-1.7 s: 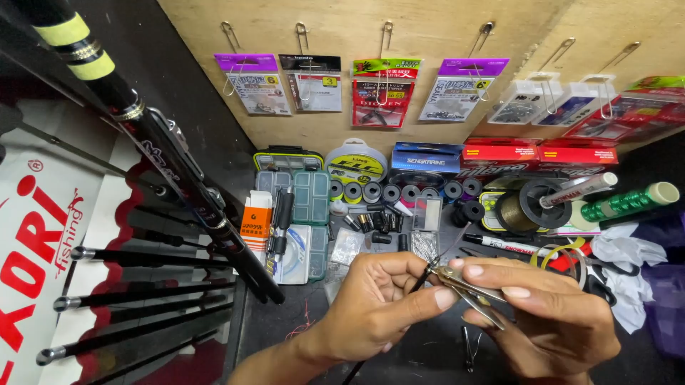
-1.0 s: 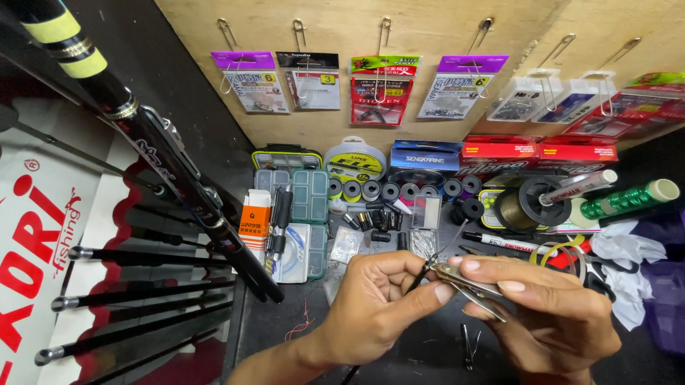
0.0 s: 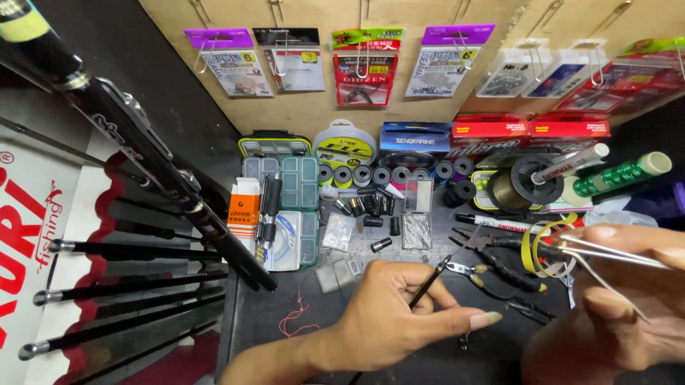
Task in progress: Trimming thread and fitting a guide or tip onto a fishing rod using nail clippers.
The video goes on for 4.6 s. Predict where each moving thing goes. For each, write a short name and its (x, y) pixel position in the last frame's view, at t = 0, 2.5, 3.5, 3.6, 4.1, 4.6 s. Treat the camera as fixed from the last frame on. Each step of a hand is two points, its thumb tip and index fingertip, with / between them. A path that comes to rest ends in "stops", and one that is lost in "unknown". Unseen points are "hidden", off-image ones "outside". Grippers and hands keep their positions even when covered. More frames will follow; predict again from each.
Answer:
thin black fishing rod tip section: (422, 291) (336, 332) (312, 332) (316, 330) (330, 337) (359, 383)
silver and gold nail clippers: (599, 260) (444, 314) stops
left hand: (484, 318)/(458, 322) (338, 352)/(345, 330) (313, 354)/(320, 331) (317, 353)/(323, 330) (332, 357)/(338, 340) outside/(395, 384)

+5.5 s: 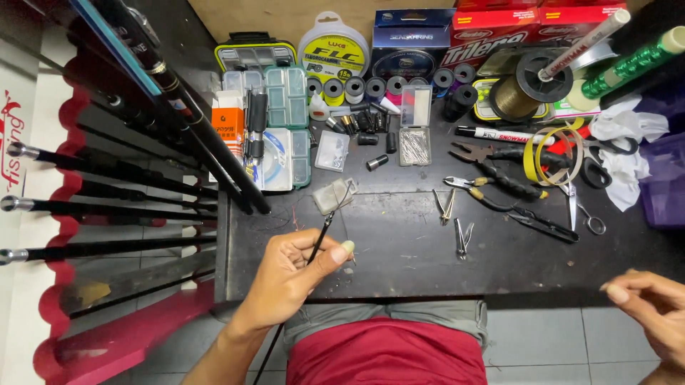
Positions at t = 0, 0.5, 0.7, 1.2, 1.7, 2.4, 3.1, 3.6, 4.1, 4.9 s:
thin black fishing rod tip section: (317, 246) (362, 244) (372, 242) (358, 229) (361, 230) (360, 235) (379, 195) (398, 163) (401, 160) (403, 150)
left hand: (347, 251)/(349, 263) (394, 247)/(391, 261) (405, 242)/(406, 255) (392, 228)/(388, 243) (394, 230)/(389, 245) (369, 193)/(395, 197) (388, 207)/(402, 199) (402, 173)/(405, 161) (426, 141)/(406, 97) (423, 134)/(415, 96)
right hand: (610, 290)/(606, 291) (538, 258)/(532, 235) (444, 257)/(422, 212) (453, 231)/(449, 234) (455, 221)/(447, 203) (449, 214)/(446, 225) (475, 175)/(469, 179) (458, 138)/(459, 149) (465, 131)/(467, 132) (450, 134)/(451, 131)

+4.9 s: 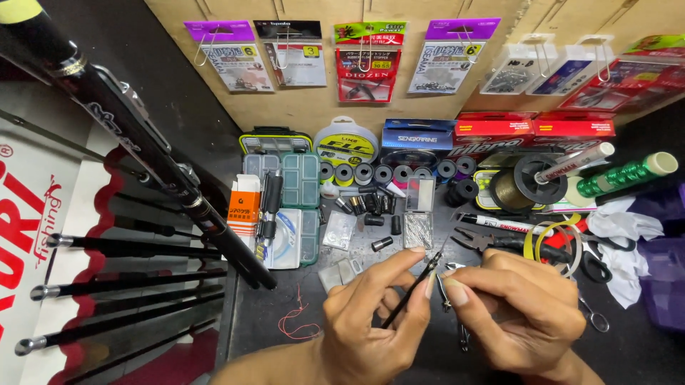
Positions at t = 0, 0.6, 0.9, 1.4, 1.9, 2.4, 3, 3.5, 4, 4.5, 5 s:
thin black fishing rod tip section: (407, 297) (401, 300) (402, 301) (402, 300) (403, 299) (403, 300) (403, 300) (402, 300) (402, 299) (403, 297) (421, 278)

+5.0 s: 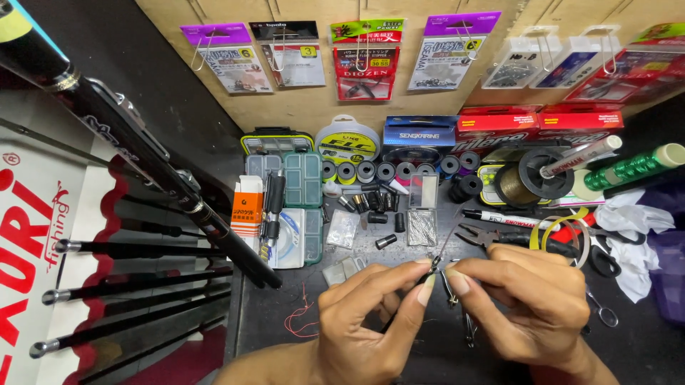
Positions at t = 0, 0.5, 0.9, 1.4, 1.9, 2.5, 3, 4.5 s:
thin black fishing rod tip section: (422, 279) (429, 281) (418, 284) (412, 276) (409, 268) (403, 268) (390, 282) (402, 259)
left hand: (424, 287)/(425, 262) (431, 296)/(435, 272) (435, 302)/(425, 273) (430, 281)/(415, 269) (425, 268)/(413, 263) (419, 269)/(404, 261) (429, 287)/(406, 258) (417, 261)/(401, 257)
right hand: (452, 273)/(454, 270) (449, 269)/(448, 264) (438, 261)/(430, 254) (437, 258)/(432, 262) (425, 265)/(429, 266) (431, 279)/(420, 267) (452, 283)/(442, 279) (429, 268)/(422, 267)

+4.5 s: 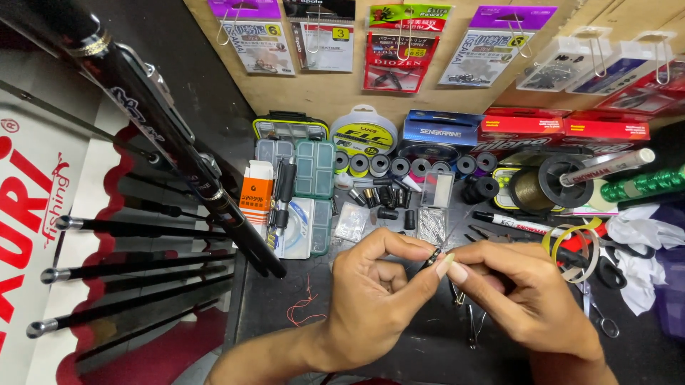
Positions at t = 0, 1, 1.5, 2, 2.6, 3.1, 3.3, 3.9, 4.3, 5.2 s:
thin black fishing rod tip section: (427, 263) (420, 244) (421, 243) (413, 237) (401, 221) (396, 217) (398, 218) (401, 216) (419, 235) (426, 256)
long metal needle: hidden hidden hidden hidden hidden hidden hidden hidden (515, 321) (482, 292)
left hand: (443, 266)/(425, 261) (434, 246)/(416, 242) (437, 245)/(417, 244) (426, 239)/(408, 236) (411, 226)/(395, 224) (408, 221)/(390, 220) (409, 219)/(391, 220) (412, 219)/(395, 222) (432, 237)/(415, 238) (440, 255)/(427, 252)

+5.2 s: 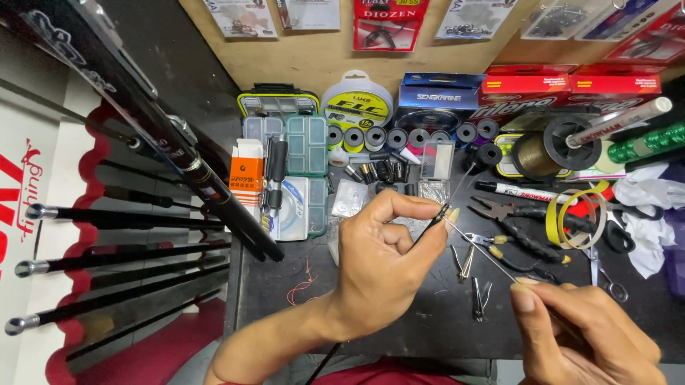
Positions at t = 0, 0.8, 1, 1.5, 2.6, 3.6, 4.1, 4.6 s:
thin black fishing rod tip section: (431, 225) (432, 220) (428, 217) (427, 210) (441, 295) (458, 320) (459, 312) (442, 331)
silver and gold nail clippers: (462, 264) (462, 264) (462, 264) (462, 264) (463, 268) (475, 274) (526, 290) (514, 318)
long metal needle: (492, 260) (499, 260) (531, 270) hidden hidden hidden hidden hidden
left hand: (446, 223)/(432, 221) (450, 218)/(432, 219) (444, 215)/(425, 216) (445, 211)/(423, 213) (462, 295)/(439, 292) (467, 336)/(439, 303) (451, 326)/(435, 298) (446, 350)/(430, 310)
right hand: (522, 277)/(528, 280) (538, 285)/(544, 286) (556, 298)/(556, 300) (386, 295)/(398, 304) (469, 273)/(479, 264) (475, 262)/(482, 275) (537, 298)/(533, 309) (539, 365)/(528, 287)

